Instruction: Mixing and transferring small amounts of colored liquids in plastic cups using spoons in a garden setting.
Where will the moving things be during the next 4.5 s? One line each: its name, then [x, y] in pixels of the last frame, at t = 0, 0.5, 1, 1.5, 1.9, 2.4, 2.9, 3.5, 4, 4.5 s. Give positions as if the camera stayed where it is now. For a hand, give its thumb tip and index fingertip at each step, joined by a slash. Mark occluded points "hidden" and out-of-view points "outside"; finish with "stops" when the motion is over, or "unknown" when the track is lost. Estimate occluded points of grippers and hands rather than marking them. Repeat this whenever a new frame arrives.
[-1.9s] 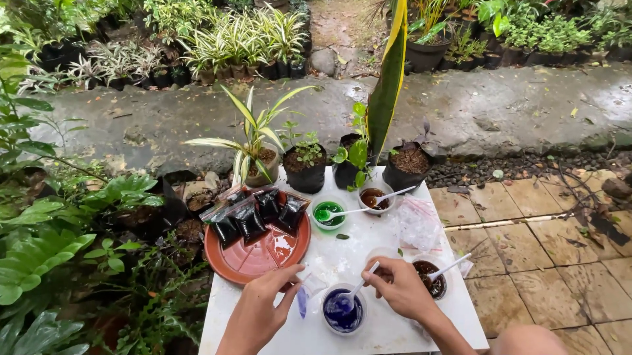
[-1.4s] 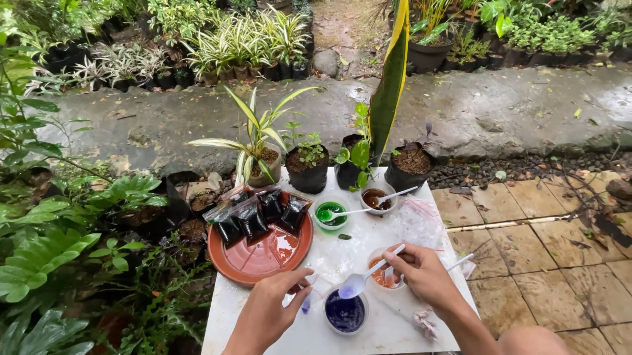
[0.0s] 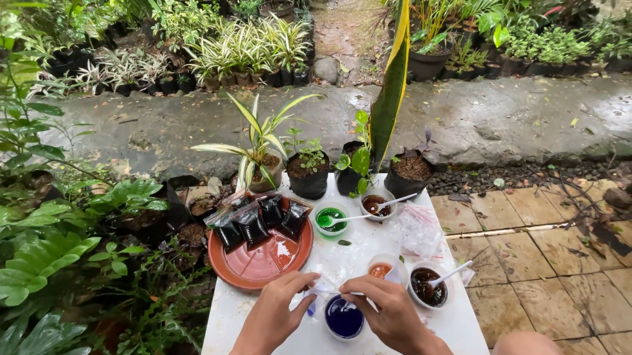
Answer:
left hand: [316, 297]/[321, 276] [311, 301]/[323, 268] [309, 307]/[324, 268] [312, 304]/[322, 268] [313, 304]/[322, 270] [310, 303]/[320, 270] [301, 295]/[317, 262] [305, 298]/[317, 255] [305, 299]/[307, 268] [311, 295]/[307, 289]
right hand: [345, 297]/[341, 290] [340, 305]/[336, 298] [337, 308]/[333, 300] [339, 304]/[335, 296] stops

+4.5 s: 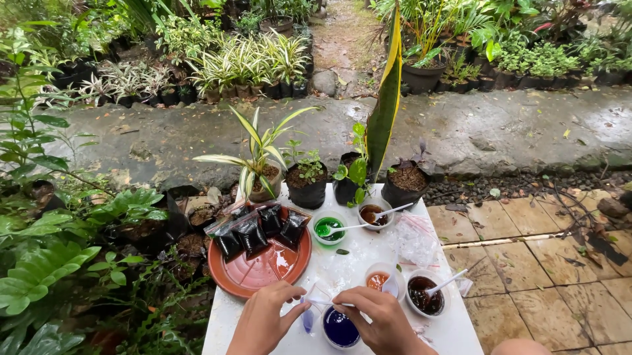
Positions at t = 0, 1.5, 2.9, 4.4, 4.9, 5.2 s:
white plastic spoon: [330, 303] [342, 288] [357, 303] [336, 297] [336, 300] [347, 295]
left hand: [310, 304]/[306, 298] [306, 299]/[305, 293] [305, 302]/[306, 300] [309, 299]/[309, 296] [310, 300]/[312, 284] [309, 298]/[317, 269]
right hand: [336, 308]/[334, 302] [355, 291]/[353, 288] [362, 289]/[365, 299] [347, 301]/[344, 295] [345, 303]/[343, 296] [356, 294]/[354, 290]

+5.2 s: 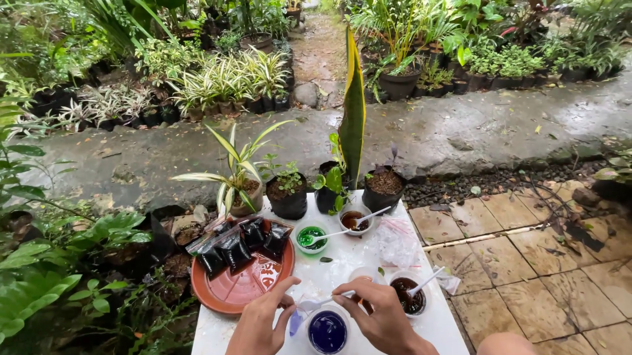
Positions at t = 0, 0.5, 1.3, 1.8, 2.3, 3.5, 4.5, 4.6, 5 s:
white plastic spoon: [326, 301] [347, 286] [347, 292] [344, 298] [342, 308] [355, 278] [351, 281] [351, 289] [345, 307]
left hand: [293, 307]/[299, 278] [285, 309]/[286, 289] [285, 318]/[288, 308] [289, 315]/[291, 306] [291, 317]/[296, 311] [292, 313]/[293, 274] [284, 309]/[285, 271] [284, 309]/[285, 272] [285, 309]/[293, 287]
right hand: [335, 299]/[334, 295] [366, 278]/[358, 278] [360, 278]/[352, 283] [355, 282]/[351, 291] [349, 296]/[351, 305] [372, 263]/[370, 269] [368, 270]/[363, 275] [367, 274]/[361, 279] [354, 292]/[353, 297]

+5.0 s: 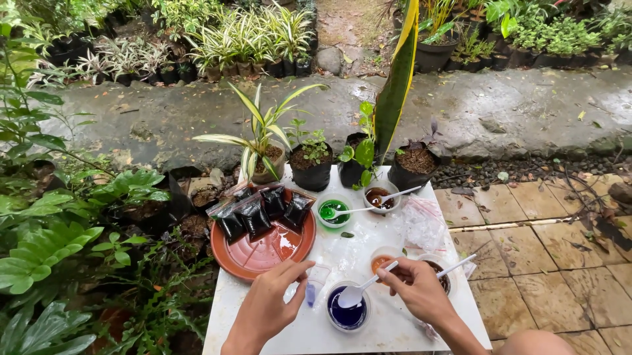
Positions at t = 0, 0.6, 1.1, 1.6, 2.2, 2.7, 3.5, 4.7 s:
white plastic spoon: [365, 285] [366, 285] [377, 263] [345, 278] [336, 285] [336, 288] [376, 264] [370, 285]
left hand: [305, 282]/[314, 261] [307, 283]/[317, 268] [308, 282]/[318, 261] [309, 283]/[318, 259] [312, 288]/[317, 272] [316, 292]/[318, 272] [306, 286]/[312, 269] [308, 284]/[314, 268]
right hand: [377, 272]/[375, 277] [377, 270]/[374, 273] [395, 249]/[390, 254] [358, 281]/[356, 276] [352, 292]/[349, 284] [351, 295]/[347, 287] [391, 258]/[380, 259] [386, 267]/[383, 275]

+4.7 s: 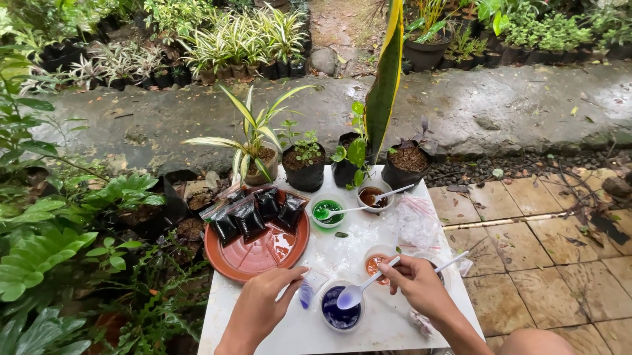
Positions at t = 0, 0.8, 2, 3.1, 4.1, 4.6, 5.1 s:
white plastic spoon: [365, 284] [370, 273] [328, 288] [363, 281] [366, 279] [358, 262] [335, 285]
left hand: [303, 285]/[308, 269] [306, 285]/[312, 268] [309, 292]/[309, 279] stops
right hand: [380, 265]/[378, 274] [387, 255]/[383, 262] [347, 295]/[344, 287] [376, 266]/[371, 269] [381, 261]/[376, 267] [375, 254]/[371, 255] [344, 293]/[340, 284]

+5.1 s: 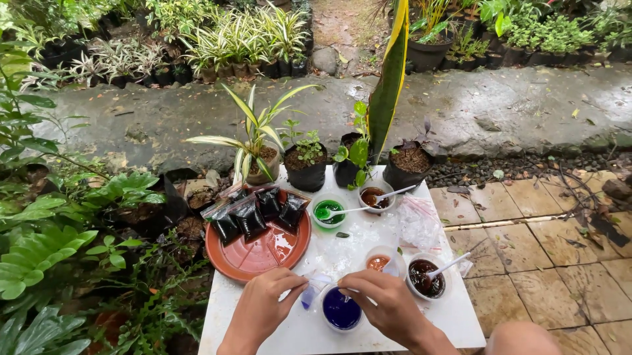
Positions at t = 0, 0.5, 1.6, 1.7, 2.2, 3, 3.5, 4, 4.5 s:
white plastic spoon: [336, 284] [331, 282] [364, 279] [361, 282] [358, 288] [369, 263] [338, 275] [335, 281] [374, 260]
left hand: [306, 288]/[307, 282] [306, 287]/[307, 282] [303, 286]/[306, 280] [303, 286]/[306, 280] [306, 280]/[307, 276] [307, 284]/[308, 279] [309, 284]/[311, 280] [307, 286]/[310, 259] [297, 278]/[300, 245]
right hand: [344, 292]/[341, 283] [340, 293]/[339, 284] [375, 265]/[374, 274] [372, 268]/[371, 276] [365, 275]/[366, 284] [385, 246]/[381, 254] [346, 276]/[345, 273] [347, 287]/[344, 280] [389, 253]/[384, 257]

